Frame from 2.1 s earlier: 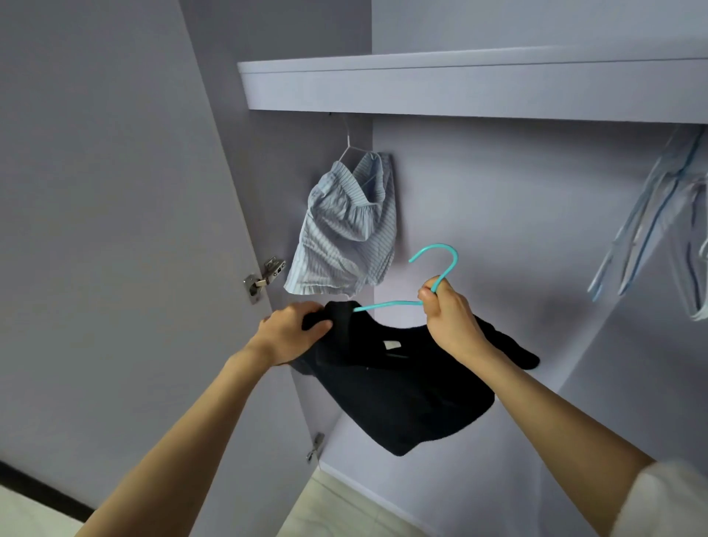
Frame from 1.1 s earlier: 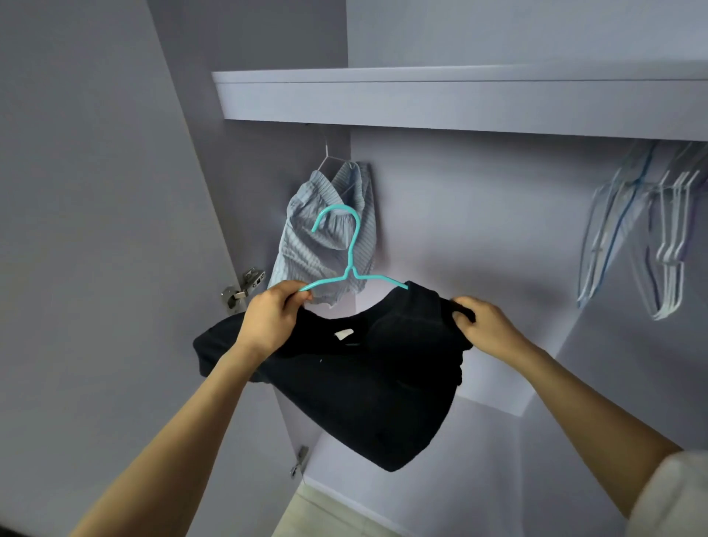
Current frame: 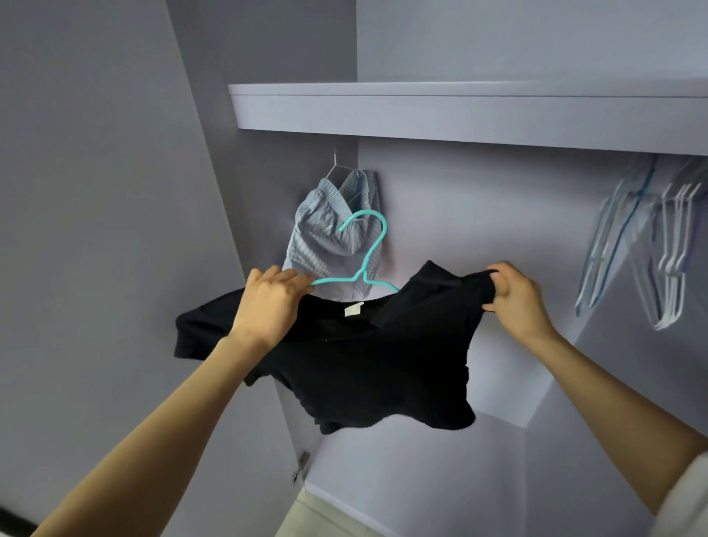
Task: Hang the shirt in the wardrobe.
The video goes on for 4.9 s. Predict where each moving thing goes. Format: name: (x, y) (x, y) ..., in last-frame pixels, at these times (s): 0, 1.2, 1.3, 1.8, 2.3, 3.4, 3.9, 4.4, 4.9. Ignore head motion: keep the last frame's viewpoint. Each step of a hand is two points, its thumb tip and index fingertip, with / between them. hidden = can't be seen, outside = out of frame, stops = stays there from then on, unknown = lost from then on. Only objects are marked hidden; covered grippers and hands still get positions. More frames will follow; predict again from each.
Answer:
black T-shirt: (371, 360) (378, 390) (404, 405) (425, 308) (370, 261) (351, 249) stops
turquoise hanger: (362, 276) (374, 275) (383, 288) (401, 207) (367, 164) (359, 173) stops
left hand: (299, 294)/(304, 291) (331, 287)/(333, 280) (338, 299)/(332, 275) (312, 254)/(301, 233) (305, 233)/(305, 208) (220, 469)/(213, 445) unknown
right hand: (493, 291)/(483, 280) (479, 319)/(472, 321) (482, 321)/(478, 321) (434, 261)/(442, 264) (376, 217)/(382, 218) (285, 431)/(279, 423) outside unknown

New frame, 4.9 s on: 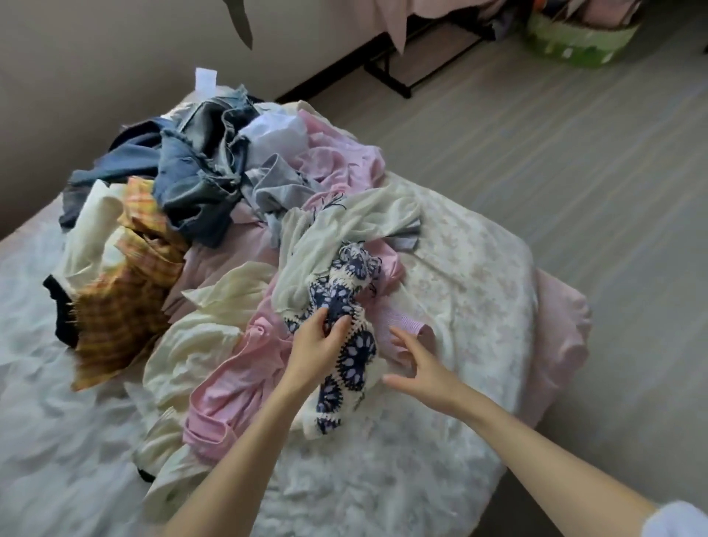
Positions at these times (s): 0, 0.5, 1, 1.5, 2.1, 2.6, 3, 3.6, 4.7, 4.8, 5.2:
left hand: (346, 313)/(346, 320) (653, 431)/(635, 343) unknown
right hand: (377, 376)/(380, 329) outside/(693, 334) unknown

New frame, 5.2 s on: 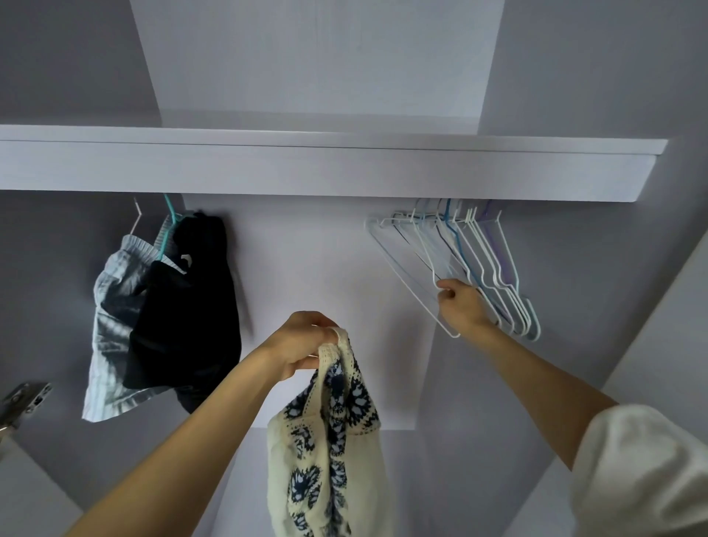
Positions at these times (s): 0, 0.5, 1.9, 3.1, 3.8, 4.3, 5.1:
cream cardigan with blue flowers: (330, 437) (325, 447) (247, 491) (268, 443) (276, 482) (262, 469) (261, 468)
white wire hanger: (414, 224) (396, 233) (297, 390) (342, 357) (326, 377) (315, 385) (252, 366)
left hand: (335, 338)/(342, 333) (316, 335)/(321, 337) (258, 413)/(260, 401) (169, 404)/(183, 388) (225, 426)/(244, 403) (203, 419)/(225, 387) (162, 424)/(159, 411)
right hand: (444, 294)/(435, 289) (416, 314)/(414, 321) (283, 381)/(283, 389) (342, 341)/(347, 347) (302, 372)/(312, 381) (345, 360)/(350, 349) (355, 375)/(356, 370)

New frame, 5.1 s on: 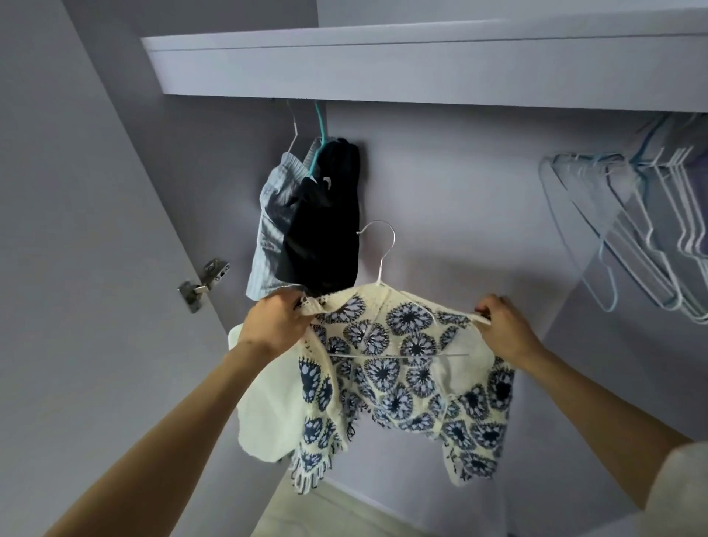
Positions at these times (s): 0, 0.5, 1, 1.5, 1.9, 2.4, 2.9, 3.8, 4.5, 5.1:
cream cardigan with blue flowers: (376, 371) (360, 360) (352, 340) (378, 360) (383, 345) (409, 370) (422, 312) (361, 269) (352, 245) (352, 245)
white wire hanger: (379, 285) (366, 267) (378, 266) (387, 260) (397, 259) (413, 277) (383, 197) (336, 146) (347, 157) (347, 157)
left hand: (306, 311)/(304, 301) (292, 304)/(290, 299) (294, 286)/(282, 304) (331, 310)/(320, 272) (330, 277)/(332, 277) (342, 276)/(346, 264) (308, 231)/(302, 198) (302, 238)/(305, 210) (187, 484)/(184, 464) unknown
right hand: (476, 319)/(477, 314) (436, 362)/(437, 373) (432, 292)/(435, 290) (445, 291)/(442, 286) (456, 289)/(457, 284) (515, 311)/(513, 314) (439, 246)/(440, 233) (355, 219)/(364, 208) (281, 443)/(273, 440) unknown

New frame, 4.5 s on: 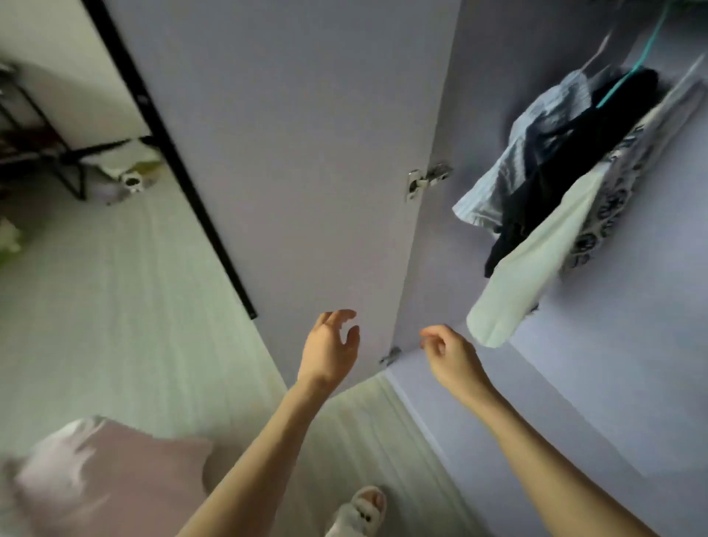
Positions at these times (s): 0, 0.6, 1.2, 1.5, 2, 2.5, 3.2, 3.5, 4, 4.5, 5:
pink top: hidden hidden outside outside outside outside (468, 445) (517, 384) (670, 398) outside (704, 340)
left hand: (355, 324)/(354, 309) outside outside outside outside outside (368, 343)/(376, 348) (478, 282)/(485, 283) (694, 228)/(706, 244) outside outside
right hand: (430, 340)/(421, 335) outside outside outside outside outside (591, 452)/(575, 429) (693, 437)/(681, 429) outside outside outside

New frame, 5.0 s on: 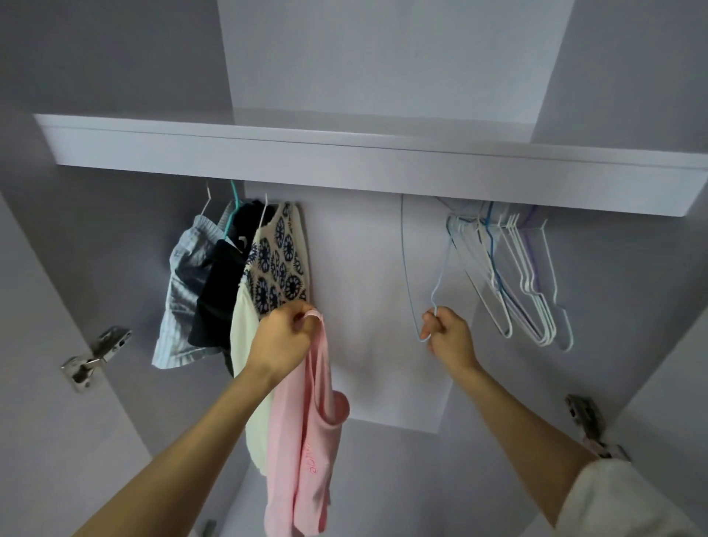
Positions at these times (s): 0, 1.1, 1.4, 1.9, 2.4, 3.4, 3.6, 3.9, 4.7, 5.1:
pink top: (306, 426) outside outside outside outside (236, 522) (249, 522) outside (270, 520) (292, 500)
light blue wire hanger: (450, 238) (389, 399) (382, 407) (369, 408) (319, 422) (300, 394) (287, 404) (310, 399) (263, 373) (291, 365)
left hand: (312, 312)/(320, 318) (270, 421)/(277, 422) (254, 438)/(266, 439) (223, 440)/(234, 442) (186, 422)/(199, 429) (137, 456)/(144, 449) (179, 445)/(171, 456) (184, 451)/(182, 419) (168, 426)/(181, 428) (219, 411)/(225, 397)
right hand: (433, 326)/(425, 328) (390, 414)/(383, 428) (379, 400)/(373, 425) (369, 397)/(367, 409) (320, 419)/(321, 428) (290, 381)/(296, 389) (279, 391)/(286, 405) (303, 387)/(311, 403) (373, 399)/(370, 399) (402, 403)/(401, 409)

